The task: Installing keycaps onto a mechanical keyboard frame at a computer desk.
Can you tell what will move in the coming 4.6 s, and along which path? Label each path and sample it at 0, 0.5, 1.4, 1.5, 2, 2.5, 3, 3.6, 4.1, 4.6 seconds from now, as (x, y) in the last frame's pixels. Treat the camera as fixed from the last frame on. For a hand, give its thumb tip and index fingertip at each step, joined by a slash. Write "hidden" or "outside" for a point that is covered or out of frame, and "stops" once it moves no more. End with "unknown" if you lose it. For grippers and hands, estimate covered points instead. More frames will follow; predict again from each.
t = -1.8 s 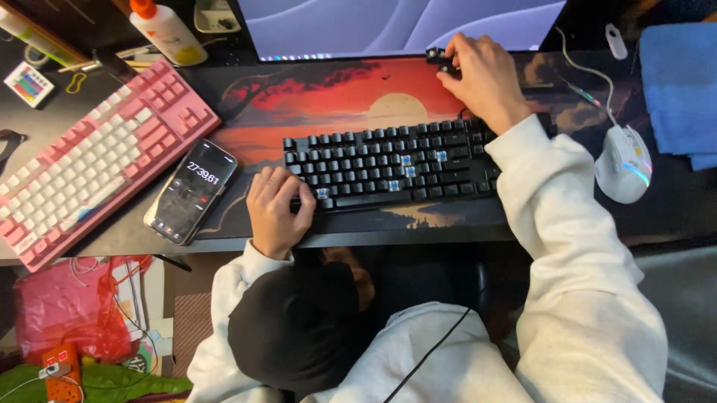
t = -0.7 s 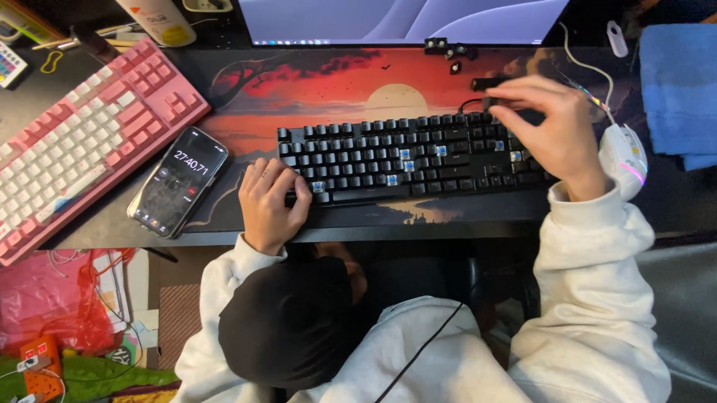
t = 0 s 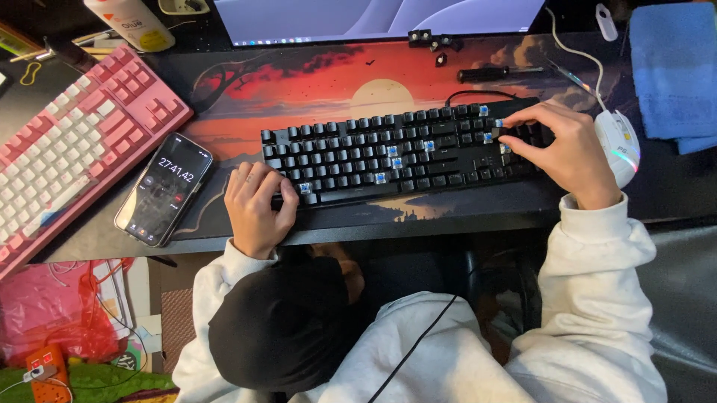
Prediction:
black keycap: (497, 131) (493, 132) (488, 120) (487, 120) (492, 104) (481, 108) stops
black keycap: (440, 59) (440, 59) (440, 59) (440, 59) (440, 59) (440, 59) (440, 59) (427, 89) (424, 115) (406, 153)
right hand: (503, 138)/(508, 122) (496, 140)/(501, 125) (486, 133)/(485, 117) (486, 133)/(484, 120) (495, 114)/(490, 98) (483, 117)/(480, 102) (466, 77)/(462, 60) (417, 102)/(423, 83) (426, 120)/(419, 104) (412, 160)/(404, 147)

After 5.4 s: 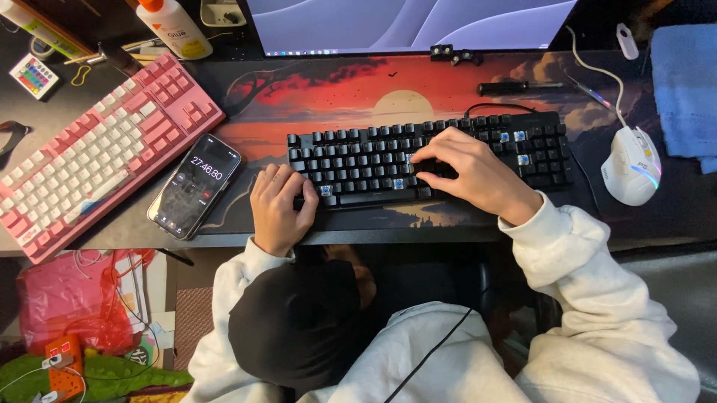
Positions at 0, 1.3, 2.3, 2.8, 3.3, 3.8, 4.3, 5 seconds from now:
black keycap: hidden (447, 46) (512, 118) (525, 128) (520, 128) (518, 131) stops
right hand: (423, 174)/(415, 161) (453, 54)/(441, 32) (512, 133)/(518, 110) (525, 137)/(524, 124) (524, 134)/(522, 122) (521, 136)/(518, 129) stops

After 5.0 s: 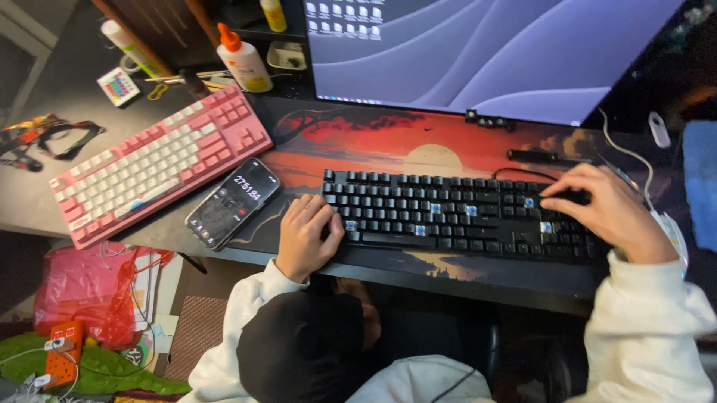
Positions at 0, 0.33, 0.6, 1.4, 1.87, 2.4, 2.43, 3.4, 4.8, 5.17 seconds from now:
white wired mouse: (671, 237) (656, 243) (647, 242) (632, 240) (633, 241) (647, 241) (646, 242) (653, 240) (659, 239) (665, 239)
left hand: (335, 211)/(328, 225) (338, 209)/(329, 223) (352, 214)/(345, 226) (447, 265)/(456, 256) (445, 259)/(451, 256) (440, 258)/(447, 252) stops
right hand: (546, 206)/(545, 198) (643, 237)/(657, 222) (639, 240)/(654, 212) (623, 247)/(634, 218) (629, 246)/(642, 216) (637, 246)/(647, 217) (637, 246)/(647, 217) (633, 240)/(639, 216) (636, 241)/(647, 216) (642, 241)/(660, 217)

